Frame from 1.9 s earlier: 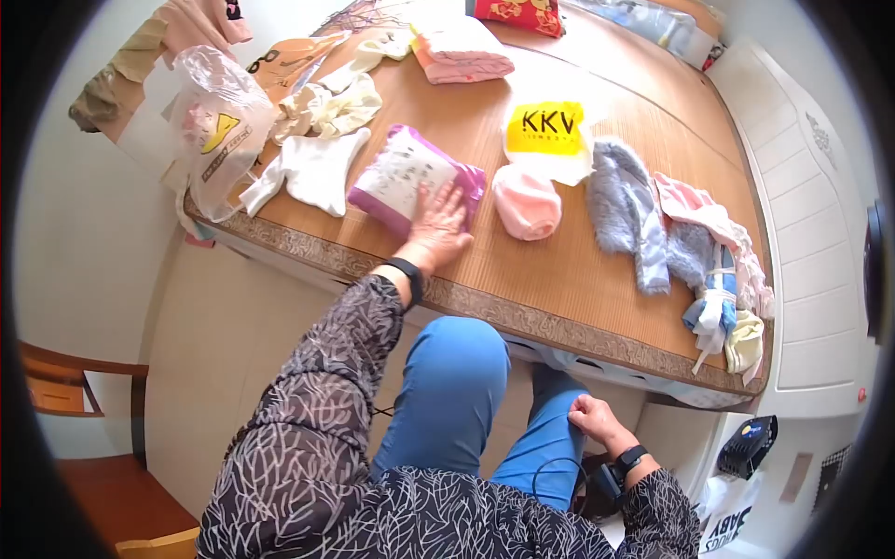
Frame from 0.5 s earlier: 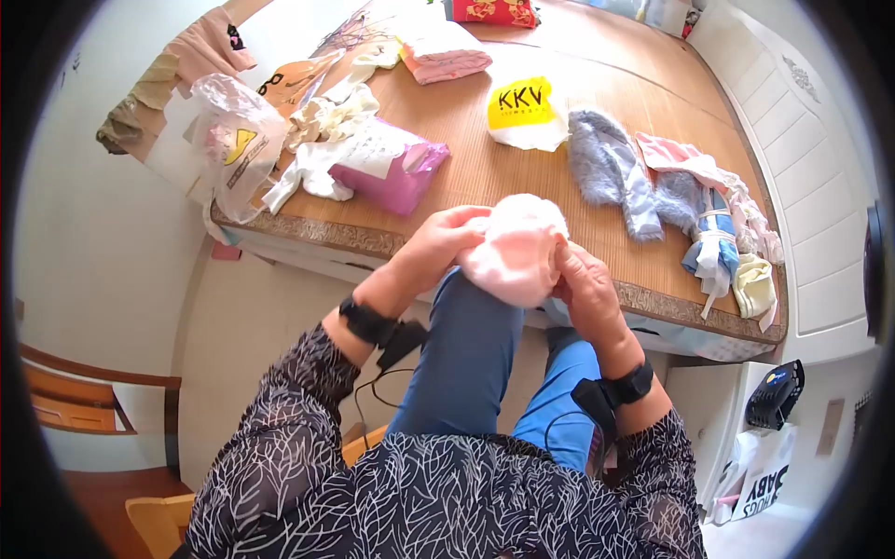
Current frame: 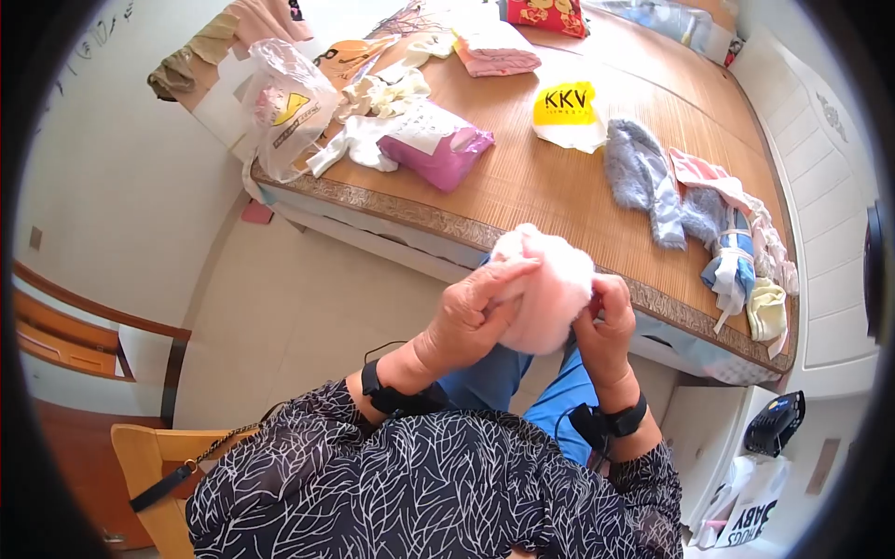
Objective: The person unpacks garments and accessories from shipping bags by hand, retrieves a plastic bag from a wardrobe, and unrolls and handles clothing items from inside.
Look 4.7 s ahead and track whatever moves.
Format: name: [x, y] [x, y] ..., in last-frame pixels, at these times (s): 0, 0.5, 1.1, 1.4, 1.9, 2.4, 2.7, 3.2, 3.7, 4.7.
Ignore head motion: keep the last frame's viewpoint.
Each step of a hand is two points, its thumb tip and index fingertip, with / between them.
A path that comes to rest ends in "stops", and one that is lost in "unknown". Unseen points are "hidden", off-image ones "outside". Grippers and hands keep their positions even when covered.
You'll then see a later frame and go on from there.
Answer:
fluffy pink sleeve cover: [540, 289] [536, 289] [540, 289] [539, 275] [532, 274] [457, 230] [498, 229] [542, 273] [541, 245] [571, 275]
fluffy pink sleeve cover: hidden hidden hidden hidden [590, 291] [569, 273] [554, 269] [580, 281] [603, 291] hidden
left hand: [511, 303]/[532, 267] [499, 300]/[525, 256] [512, 266]/[524, 237] [508, 260]/[514, 229] [496, 260]/[499, 216] [408, 223]/[421, 194] [453, 210]/[463, 170] [536, 268]/[548, 205] [535, 224]/[552, 184] [549, 265]/[572, 217]
right hand: [579, 297]/[590, 283] [547, 290]/[544, 271] [559, 297]/[550, 299] [595, 275]/[585, 273] [611, 264]/[603, 254] [613, 263]/[605, 255] [560, 270]/[561, 251] [544, 323]/[531, 294] [619, 270]/[606, 261] [581, 242]/[589, 207]

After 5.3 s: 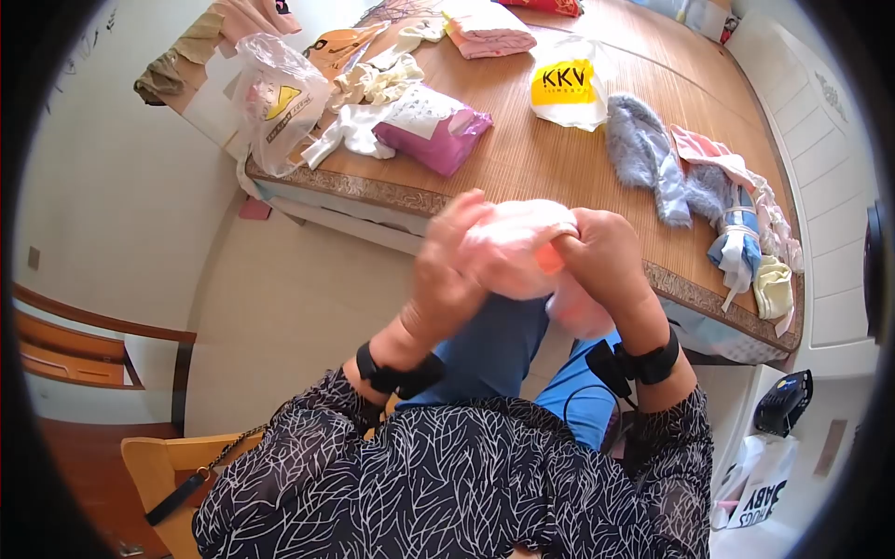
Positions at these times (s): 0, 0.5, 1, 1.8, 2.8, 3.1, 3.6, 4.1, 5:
purple shipping bag with white label: [432, 130] [432, 130] [432, 130] [432, 130] [503, 141] [516, 156] [530, 164] stops
fluffy pink sleeve cover: [516, 249] [464, 236] [471, 265] [560, 196] [621, 196] [650, 191] [651, 243] [570, 250] [529, 271]
fluffy pink sleeve cover: [579, 305] [560, 286] [532, 218] hidden hidden hidden hidden [630, 280] [589, 309]
left hand: [489, 243]/[480, 201] [443, 217]/[468, 195] [432, 204]/[458, 194] [486, 163]/[494, 160] [489, 113]/[494, 99] [550, 202]/[567, 175] [640, 239]/[640, 218] [551, 223]/[568, 207] [485, 264]/[486, 240]
right hand: [554, 228]/[566, 234] [530, 218]/[530, 215] [506, 274]/[506, 229] [601, 182]/[601, 166] [667, 191]/[653, 178] [692, 192]/[676, 173] [671, 221]/[660, 213] [652, 242]/[640, 254] [582, 311]/[583, 304]

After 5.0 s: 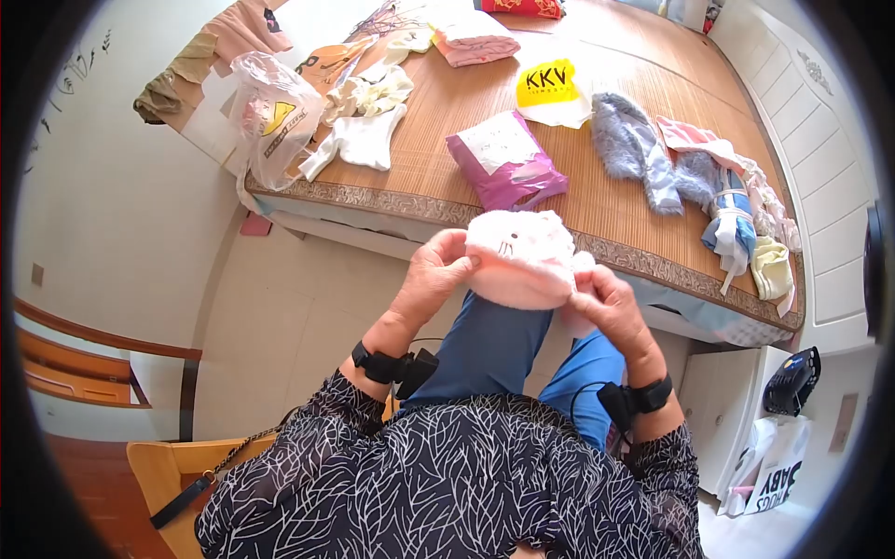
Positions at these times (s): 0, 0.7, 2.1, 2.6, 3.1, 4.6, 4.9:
purple shipping bag with white label: [505, 162] [505, 162] [505, 162] [505, 162] [505, 162] [552, 141] [587, 180]
fluffy pink sleeve cover: [519, 260] [512, 278] [507, 286] [539, 251] [561, 330] [536, 205] [597, 261]
fluffy pink sleeve cover: [580, 293] [520, 213] hidden hidden hidden hidden hidden
left hand: [475, 255]/[476, 234] [422, 192]/[486, 196] [491, 259]/[489, 187] [528, 233]/[531, 207] [552, 299]/[567, 281] [540, 198]/[542, 196] [597, 249]/[604, 238]
right hand: [573, 295]/[574, 289] [600, 236]/[588, 185] [553, 271]/[547, 259] [588, 267]/[555, 232] [589, 360]/[594, 336] [577, 102]/[574, 102] [600, 137]/[602, 137]

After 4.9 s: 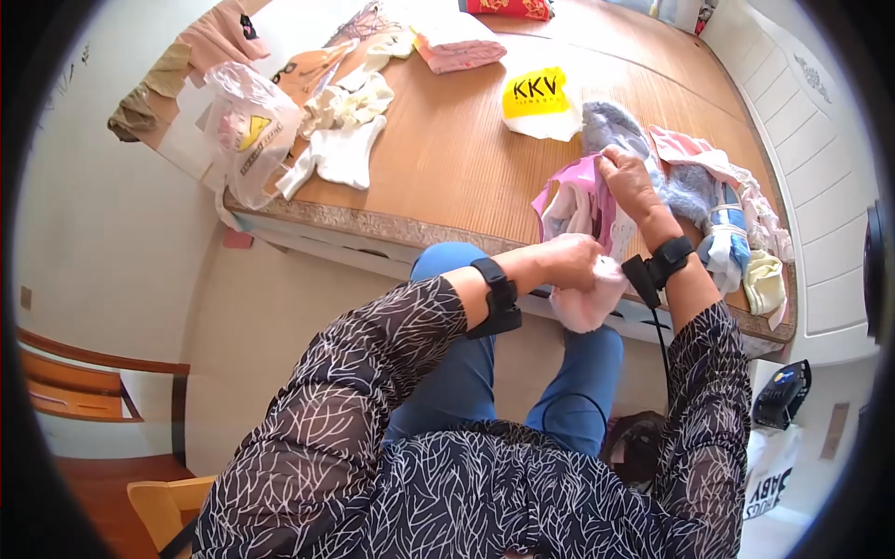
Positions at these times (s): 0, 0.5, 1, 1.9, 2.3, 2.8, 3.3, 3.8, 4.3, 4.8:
purple shipping bag with white label: [578, 204] [582, 236] [555, 234] [564, 258] [559, 258] [549, 252] [563, 248] [559, 248] [562, 243] [569, 232]
fluffy pink sleeve cover: [587, 293] [586, 326] [585, 290] [565, 305] [570, 294] [558, 277] [551, 283] hidden hidden hidden
left hand: [587, 282]/[595, 268] [580, 319]/[597, 302] [583, 270]/[589, 253] [565, 286]/[567, 283] [570, 262]/[574, 256] [561, 230]/[559, 232] [549, 238]/[544, 239] [559, 273]/[561, 256] [570, 270]/[571, 251] [563, 262]/[570, 250]
right hand: [593, 160]/[595, 158] [610, 198]/[605, 197] [582, 223]/[577, 220] [592, 235]/[594, 230] [588, 235]/[586, 233] [576, 257]/[576, 244] [564, 263]/[562, 251] [568, 259]/[568, 250] [558, 274]/[559, 272] [572, 242]/[570, 239]

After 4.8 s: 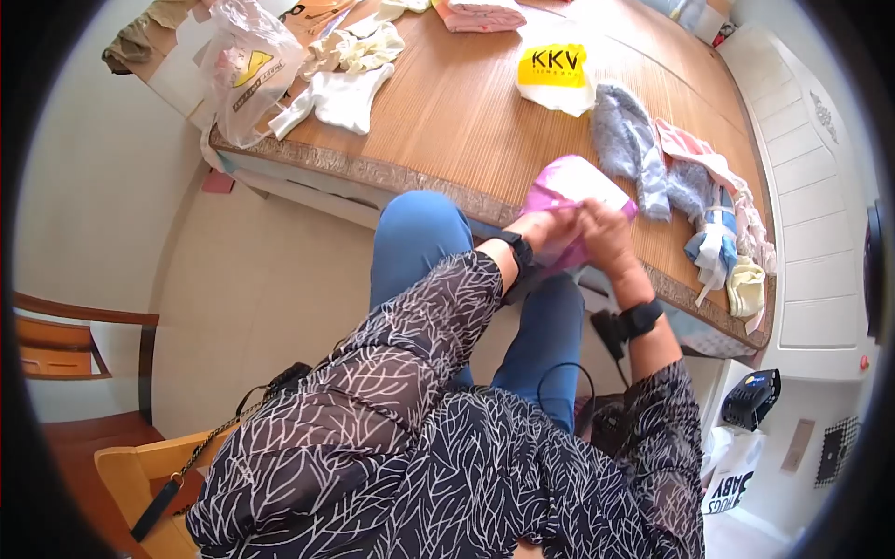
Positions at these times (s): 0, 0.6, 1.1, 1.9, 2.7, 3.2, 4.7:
purple shipping bag with white label: [573, 203] [561, 196] [555, 187] [472, 102] [420, 81] stops
left hand: [556, 233]/[565, 222] [566, 248]/[567, 238] [581, 203]/[584, 193] [494, 78]/[488, 93] [423, 104]/[407, 95] [699, 270]/[683, 247] [729, 545]/[734, 548]
right hand: [581, 212]/[578, 208] [576, 221]/[571, 211] [588, 192]/[584, 191] [509, 93]/[507, 89] [607, 436]/[604, 436] [536, 475]/[529, 468] [637, 529]/[638, 527]

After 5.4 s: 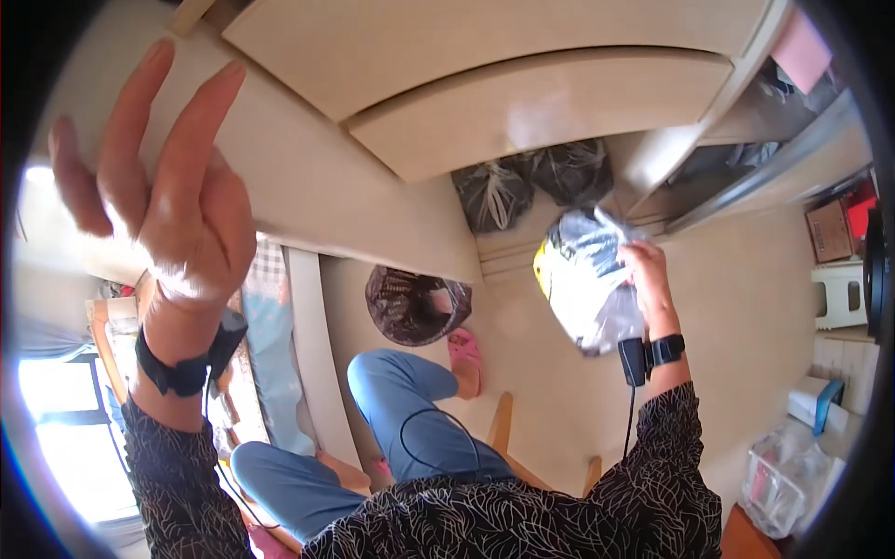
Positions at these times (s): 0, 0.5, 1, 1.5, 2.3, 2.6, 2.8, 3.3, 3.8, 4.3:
knotted white plastic bag of clothes: [590, 279] [581, 421] [361, 501] [216, 544] [246, 520] [241, 503] [239, 514] [242, 509] [246, 507] [241, 523]
left hand: [183, 139]/[219, 79] [275, 234]/[302, 178] [304, 458]/[319, 445] outside/[222, 537] [264, 539]/[257, 523] [268, 526]/[267, 509] [262, 546]/[261, 530] [283, 528]/[279, 519] [289, 528]/[285, 518] [243, 542]/[249, 542]
right hand: [621, 248]/[618, 253] [600, 394]/[601, 400] [299, 465]/[307, 465] [178, 558]/[184, 557] [256, 540]/[247, 535] [244, 516]/[236, 515] [247, 518]/[239, 517] [235, 527]/[237, 522] [243, 518]/[241, 514] [241, 525]/[234, 523]

